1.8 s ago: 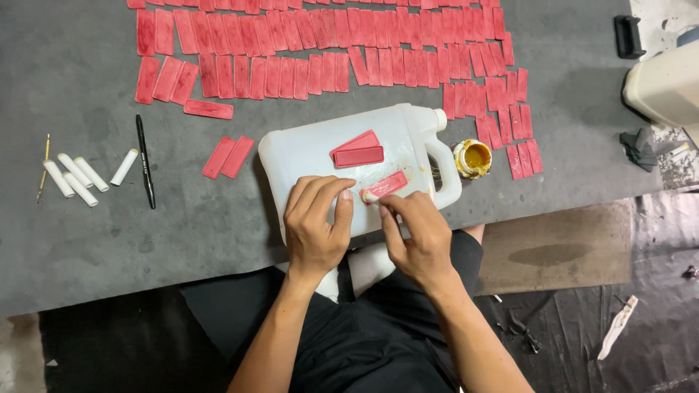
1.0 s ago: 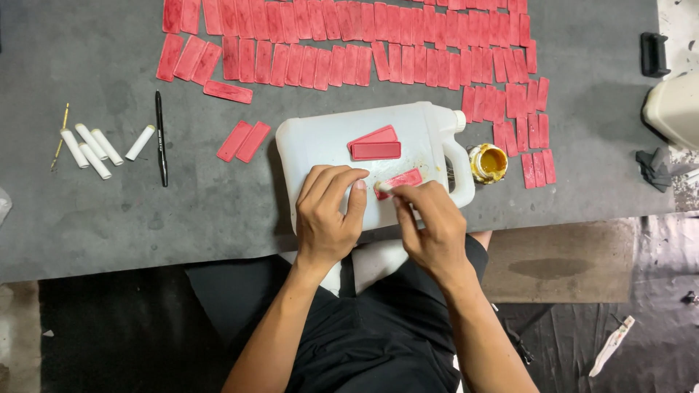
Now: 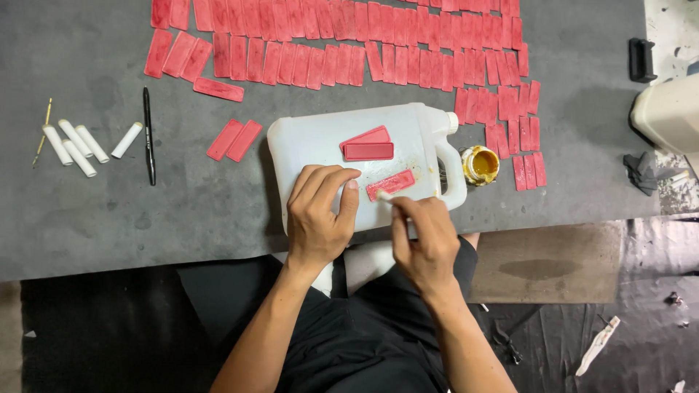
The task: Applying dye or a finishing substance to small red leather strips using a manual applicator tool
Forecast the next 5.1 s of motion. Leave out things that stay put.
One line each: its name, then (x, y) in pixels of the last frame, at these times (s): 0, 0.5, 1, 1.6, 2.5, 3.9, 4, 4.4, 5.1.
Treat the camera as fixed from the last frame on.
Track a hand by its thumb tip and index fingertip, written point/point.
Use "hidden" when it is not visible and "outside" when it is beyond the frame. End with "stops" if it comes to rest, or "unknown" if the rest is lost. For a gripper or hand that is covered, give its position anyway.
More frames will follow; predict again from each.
white applicator stick: (387, 198) (404, 187) (423, 171) (417, 192) (390, 198) (484, 208) (479, 216) (460, 225) (468, 231)
red leather strip: (390, 184) (390, 184) (390, 184) (390, 184) (390, 184) (390, 184) (390, 184) (392, 187) (414, 200)
left hand: (349, 177)/(358, 174) (349, 178)/(360, 173) (350, 177)/(360, 173) (349, 177)/(359, 173) (348, 180)/(358, 173) (369, 198)/(374, 192) (371, 201)/(377, 193) (377, 201)/(379, 195) (397, 203)/(402, 205)
right hand: (398, 203)/(392, 200) (414, 195)/(409, 191) (434, 175)/(428, 172) (428, 192)/(423, 192) (397, 204)/(394, 201) (498, 214)/(495, 208) (492, 222)/(491, 215) (473, 230)/(470, 223) (483, 237)/(480, 229)

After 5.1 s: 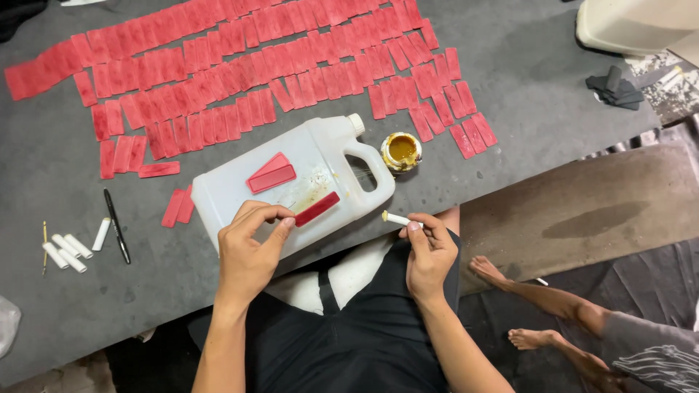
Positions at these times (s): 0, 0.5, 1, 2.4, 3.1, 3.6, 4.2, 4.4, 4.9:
white applicator stick: (399, 219) (492, 202) (490, 174) (480, 158) (485, 162) (484, 165) (484, 174) (476, 182) (401, 210)
red leather strip: (317, 209) (444, 212) (448, 159) (450, 143) stops
left hand: (289, 218)/(291, 218) (433, 218)/(431, 213) (441, 172)/(442, 166) (453, 168)/(451, 157) (454, 163)/(448, 150) (452, 158)/(443, 145) (454, 170)/(448, 153) (449, 208)/(453, 198) (264, 188)/(245, 167)
right hand: (413, 221)/(410, 214) (502, 213)/(502, 205) (500, 185)/(500, 177) (490, 166)/(487, 157) (495, 170)/(493, 162) (495, 173)/(492, 165) (495, 181)/(492, 173) (489, 190)/(485, 183) (415, 216)/(413, 207)

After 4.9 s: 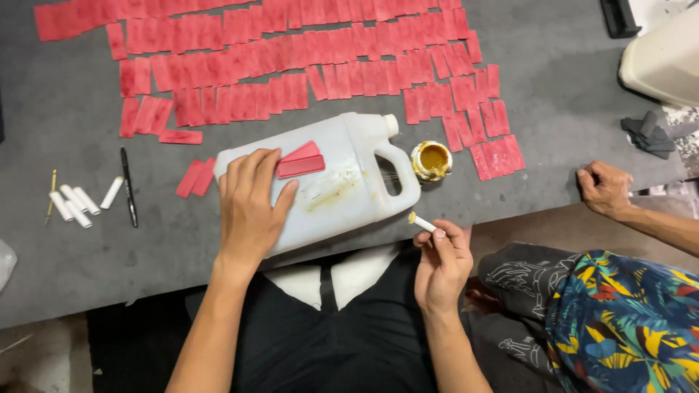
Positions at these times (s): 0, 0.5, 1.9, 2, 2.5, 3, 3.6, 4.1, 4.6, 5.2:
white applicator stick: (424, 224) (414, 235) (468, 140) (450, 151) (488, 131) (461, 181) (411, 168) (340, 182) (322, 201) (320, 194)
red leather strip: (300, 166) (323, 184) (334, 189) stops
left hand: (294, 180)/(278, 155) (306, 194)/(308, 192) (297, 194)/(301, 188) (296, 193)/(301, 189) (296, 193)/(301, 191) (294, 194)/(298, 192) (290, 192)/(295, 189) (283, 190)/(289, 185) (279, 188)/(285, 185) (276, 187)/(283, 185)
right hand: (438, 233)/(437, 223) (427, 244)/(425, 233) (476, 138)/(472, 135) (461, 147)/(458, 142) (503, 133)/(498, 129) (468, 177)/(466, 171) (428, 169)/(424, 161) (349, 185)/(344, 182) (332, 204)/(326, 202) (330, 194)/(323, 194)

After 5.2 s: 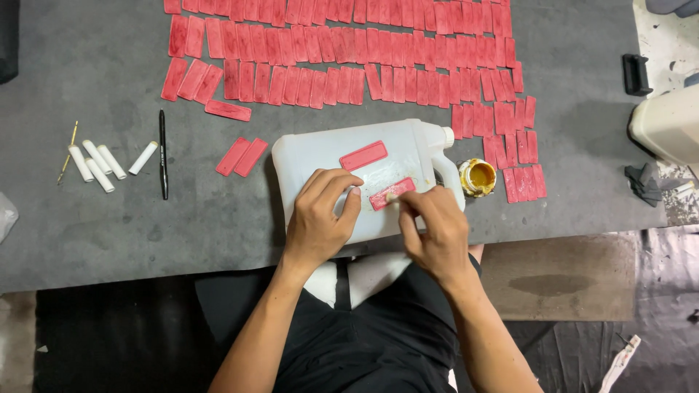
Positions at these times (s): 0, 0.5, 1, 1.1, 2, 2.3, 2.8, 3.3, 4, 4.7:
white applicator stick: (395, 199) (384, 207) (385, 209) (394, 201) (397, 200) (412, 195) (413, 197) (494, 179) (510, 185) (609, 195)
right hand: (405, 200)/(400, 200) (396, 209)/(389, 208) (397, 209)/(391, 210) (404, 204)/(398, 204) (407, 208)/(399, 205) (422, 201)/(416, 198) (423, 203)/(418, 200) (503, 179)/(502, 174) (516, 186)/(515, 183) (620, 211)/(624, 207)

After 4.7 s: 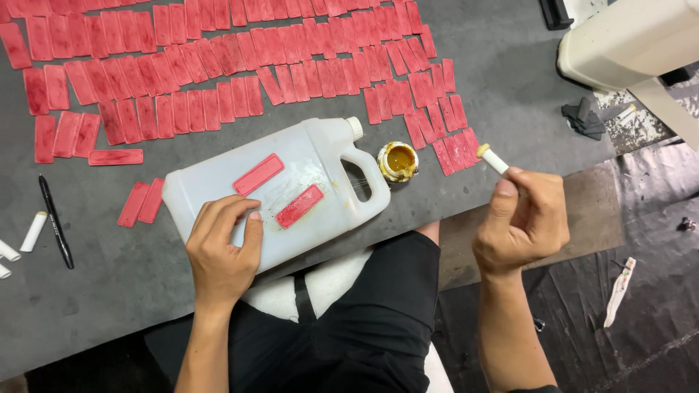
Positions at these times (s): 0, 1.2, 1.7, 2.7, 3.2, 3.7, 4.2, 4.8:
white applicator stick: (495, 162) (304, 199) (301, 191) (301, 209) (308, 197) (275, 222) (304, 190) (285, 223)
left hand: (252, 210)/(259, 206) (241, 212)/(246, 207) stops
right hand: (507, 177)/(513, 170) (311, 200)/(308, 199) (310, 193)/(305, 195) (313, 216)/(307, 216) (322, 201)/(314, 201) (284, 227)/(278, 227) (318, 192)/(310, 193) (297, 228)/(289, 226)

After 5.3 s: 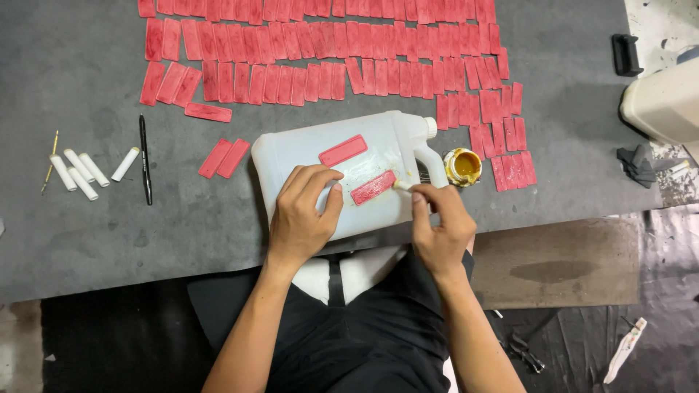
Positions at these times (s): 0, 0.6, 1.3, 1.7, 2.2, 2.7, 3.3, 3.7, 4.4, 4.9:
white applicator stick: (405, 186) (451, 225) (441, 237) (440, 238) (446, 240) (497, 243) (521, 225) (523, 209) (521, 205) (524, 203)
red leather strip: (374, 187) (379, 190) (379, 195) (391, 203) (391, 204) (470, 242) (486, 184) (488, 185) (494, 180) (499, 175)
left hand: (334, 183)/(341, 176) (354, 201)/(360, 198) (356, 208)/(357, 205) (384, 225)/(378, 207) (374, 218)/(379, 205) (458, 248)/(458, 241) (481, 197)/(487, 192) (480, 197)/(490, 191) (482, 209)/(494, 194) (492, 205)/(498, 191)
right hand: (418, 191)/(413, 188) (462, 230)/(461, 224) (453, 241)/(451, 234) (453, 241)/(450, 234) (458, 244)/(455, 237) (507, 250)/(508, 244) (531, 232)/(529, 226) (531, 217)/(529, 209) (528, 214)/(526, 205) (531, 211)/(530, 203)

